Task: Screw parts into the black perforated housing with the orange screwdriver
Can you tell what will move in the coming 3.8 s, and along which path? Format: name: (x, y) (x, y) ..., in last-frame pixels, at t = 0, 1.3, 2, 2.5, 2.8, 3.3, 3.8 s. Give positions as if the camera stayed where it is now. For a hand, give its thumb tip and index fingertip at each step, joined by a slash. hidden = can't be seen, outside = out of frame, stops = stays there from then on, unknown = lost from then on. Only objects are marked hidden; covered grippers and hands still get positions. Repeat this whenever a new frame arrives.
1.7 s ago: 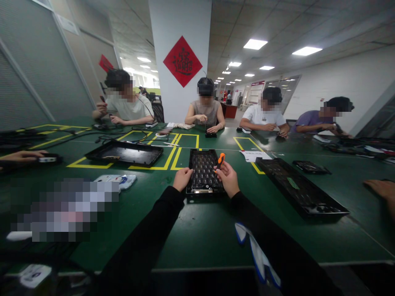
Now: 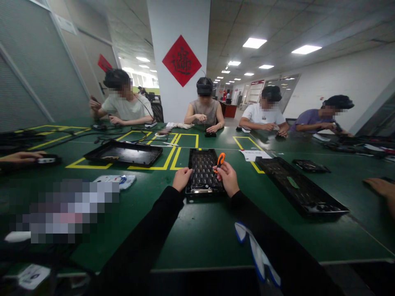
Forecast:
orange screwdriver: (220, 161) (220, 163) (224, 161) (208, 158) (198, 156) (189, 164) (182, 171)
left hand: (191, 170)/(187, 176) (191, 169)/(187, 176) (190, 166)/(187, 173) (206, 175)/(214, 167) (197, 165)/(194, 160) (182, 172)/(177, 173) (186, 174)/(179, 175)
right hand: (219, 169)/(218, 162) (217, 169)/(218, 163) (224, 165)/(223, 162) (209, 177)/(205, 174) (222, 164)/(215, 168) (235, 163)/(228, 169) (229, 165)/(226, 169)

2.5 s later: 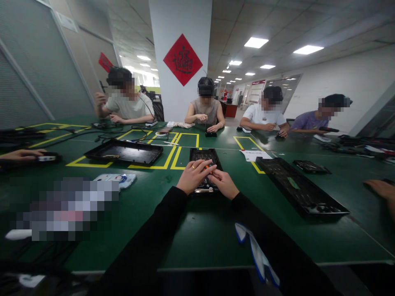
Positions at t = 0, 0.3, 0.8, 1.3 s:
orange screwdriver: (209, 158) (199, 155) (190, 163) (182, 170)
left hand: (207, 174)/(215, 167) (198, 164)/(195, 159) (182, 171)/(177, 172) (187, 173)/(180, 174)
right hand: (210, 177)/(206, 173) (224, 164)/(216, 167) (237, 163)/(229, 169) (230, 165)/(227, 169)

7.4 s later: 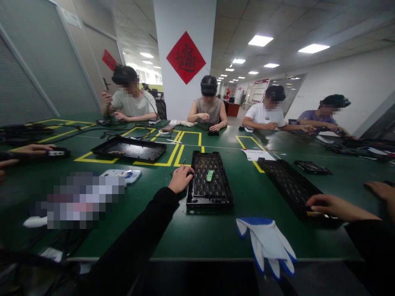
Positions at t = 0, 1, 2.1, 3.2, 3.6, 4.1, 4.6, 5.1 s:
small green circuit board: (210, 175) (210, 175) (210, 175) (208, 180) (210, 177) (215, 185) (209, 182) (209, 183)
narrow metallic strip part: (315, 213) hidden (281, 181) stops
left hand: (191, 175)/(194, 173) (191, 175)/(194, 173) (186, 170)/(186, 164) (194, 165)/(189, 170) stops

